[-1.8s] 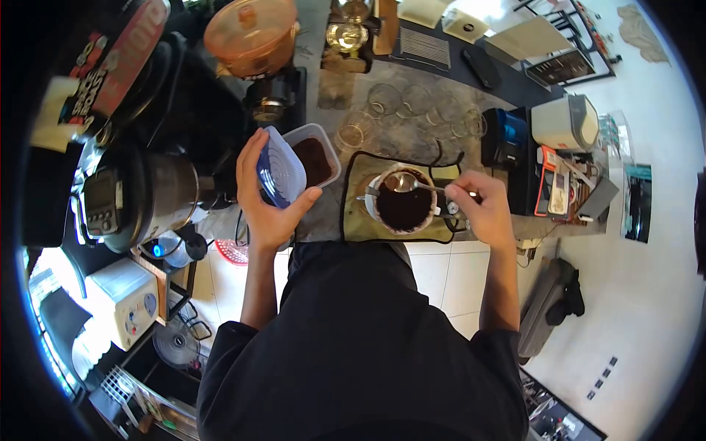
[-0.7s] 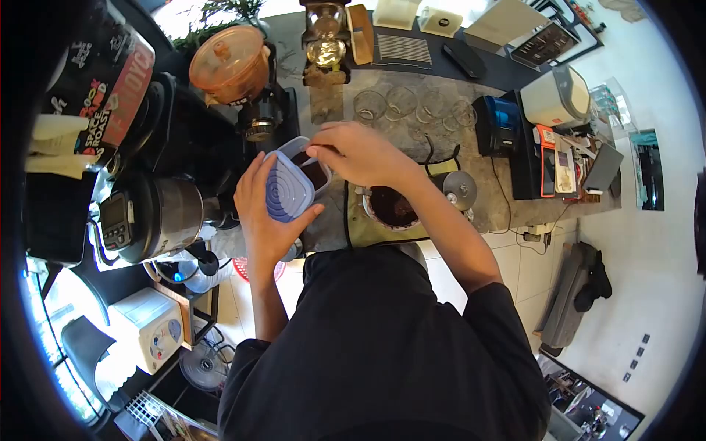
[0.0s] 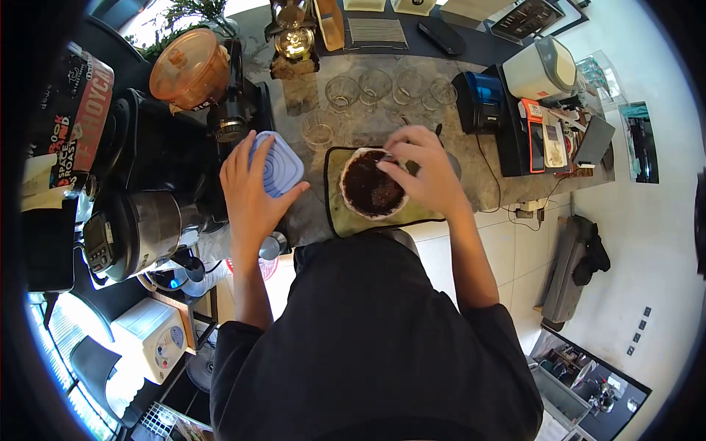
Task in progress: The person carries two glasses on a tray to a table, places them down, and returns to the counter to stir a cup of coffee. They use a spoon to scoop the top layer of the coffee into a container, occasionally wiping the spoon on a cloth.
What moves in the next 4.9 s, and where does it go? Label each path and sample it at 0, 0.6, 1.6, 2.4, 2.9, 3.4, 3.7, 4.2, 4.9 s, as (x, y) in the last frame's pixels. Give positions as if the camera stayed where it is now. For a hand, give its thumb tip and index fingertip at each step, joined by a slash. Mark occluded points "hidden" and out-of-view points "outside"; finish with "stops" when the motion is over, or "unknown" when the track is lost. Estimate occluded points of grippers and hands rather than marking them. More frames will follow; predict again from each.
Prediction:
metal spoon: (385, 163) (392, 197) (399, 196) (399, 182) (387, 187) (391, 184) (393, 178) (391, 177) (406, 178)
left hand: (300, 185)/(270, 140) (302, 179)/(277, 141) (306, 163)/(294, 135) (302, 165)/(289, 129) (300, 145)/(285, 129) (306, 145)/(286, 134) (305, 144)/(288, 138) (312, 137)/(279, 119) (328, 201)/(325, 194)
right hand: (382, 170)/(392, 165) (399, 204)/(407, 201) (402, 197)/(410, 194) (399, 186)/(405, 182) (395, 186)/(398, 179) (394, 184)/(395, 176) (397, 179)/(398, 171) (394, 179)/(397, 170) (408, 180)/(412, 173)

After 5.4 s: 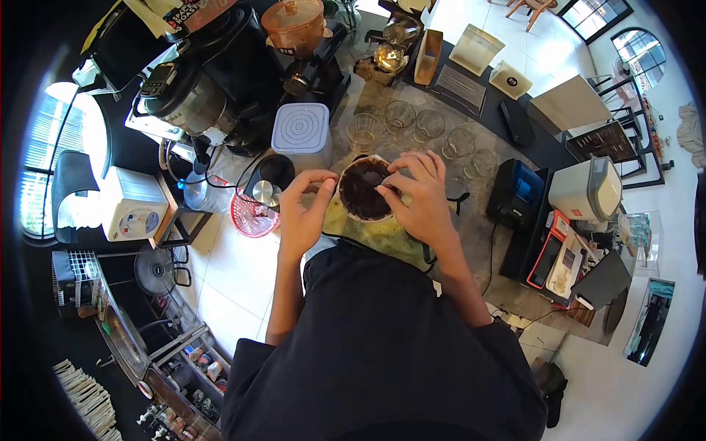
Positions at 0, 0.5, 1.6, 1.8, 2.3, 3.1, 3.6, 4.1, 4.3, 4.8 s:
metal spoon: (378, 189) (382, 185) (394, 200) (394, 203) (393, 199) (387, 184) (389, 183) (393, 180) stops
left hand: (330, 181)/(333, 176) (322, 188)/(323, 174) (349, 216)/(349, 188) (350, 215)/(349, 189) (351, 213)/(350, 191) (352, 210)/(350, 189) (351, 208)/(345, 181) (354, 203)/(353, 181) stops
right hand: (382, 190)/(388, 188) (380, 193)/(387, 190) (415, 192)/(412, 191) (414, 197)/(412, 195) (394, 204)/(398, 198) (385, 186)/(390, 181) (384, 185)/(391, 180) (388, 183)/(393, 177) (385, 185)/(390, 180) (389, 182)/(395, 176)

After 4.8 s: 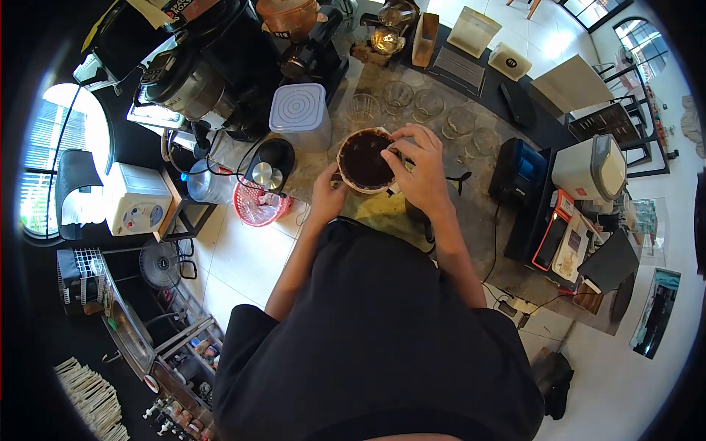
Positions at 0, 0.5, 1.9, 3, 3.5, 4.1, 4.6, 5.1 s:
metal spoon: (390, 151) (392, 150) (391, 154) (391, 159) (380, 161) (364, 183) (362, 165) (373, 167)
left hand: (350, 181)/(351, 164) (348, 180)/(350, 163) (349, 182)/(346, 162) (368, 198)/(352, 165) stops
right hand: (386, 156)/(392, 151) (386, 155)/(393, 150) (383, 156)/(391, 154) (382, 164)/(388, 162) (374, 166)/(382, 163) (358, 182)/(366, 182) (354, 170)/(364, 171) (364, 169)/(372, 169)

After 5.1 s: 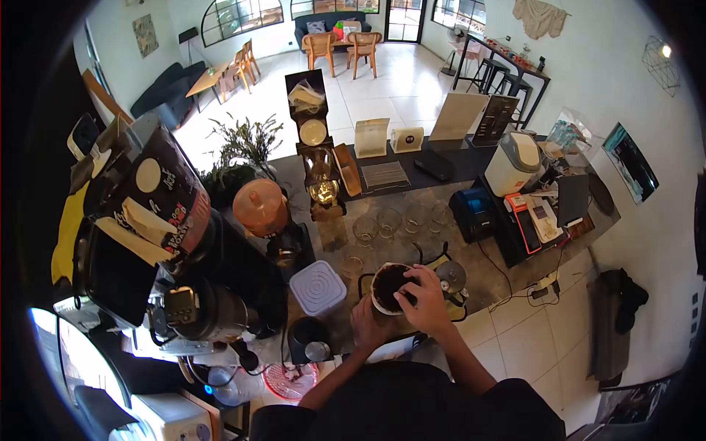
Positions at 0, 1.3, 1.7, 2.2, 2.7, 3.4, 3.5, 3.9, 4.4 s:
metal spoon: (403, 291) (419, 289) (416, 284) (411, 284) (408, 282) (406, 279) (405, 278) (389, 278) (404, 284)
right hand: (398, 297)/(403, 292) (420, 294)/(419, 289) (417, 289)/(416, 285) (411, 287)/(411, 282) (407, 287)/(407, 281) (406, 284)/(407, 279) (403, 283)/(405, 278) (387, 284)/(389, 277) (399, 288)/(406, 284)

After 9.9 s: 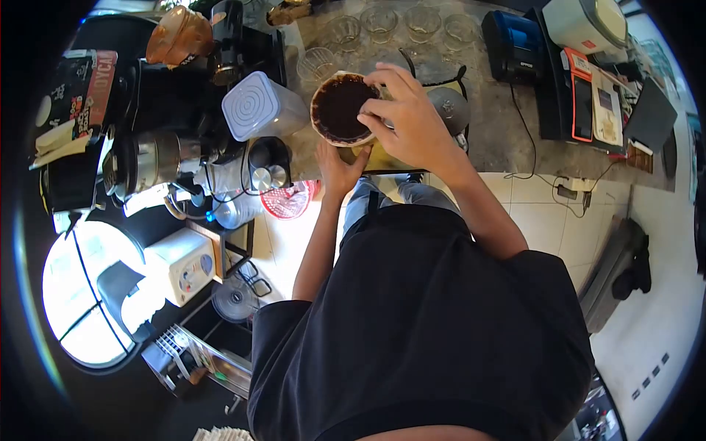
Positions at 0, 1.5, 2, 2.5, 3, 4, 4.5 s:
metal spoon: (367, 116) (368, 98) (370, 97) (344, 82) (322, 71) (314, 84) (313, 86)
left hand: (369, 149)/(342, 126) (377, 141)/(340, 124) (378, 142)/(337, 125) (372, 147)/(322, 114) (363, 135)/(341, 98) (363, 135)/(352, 93) (362, 134)/(352, 89)
right hand: (363, 120)/(368, 113) (365, 105)/(365, 96) (368, 107)/(370, 99) (349, 84)/(354, 79) (318, 79)/(329, 74) (319, 85)/(328, 78) (317, 91)/(324, 85)

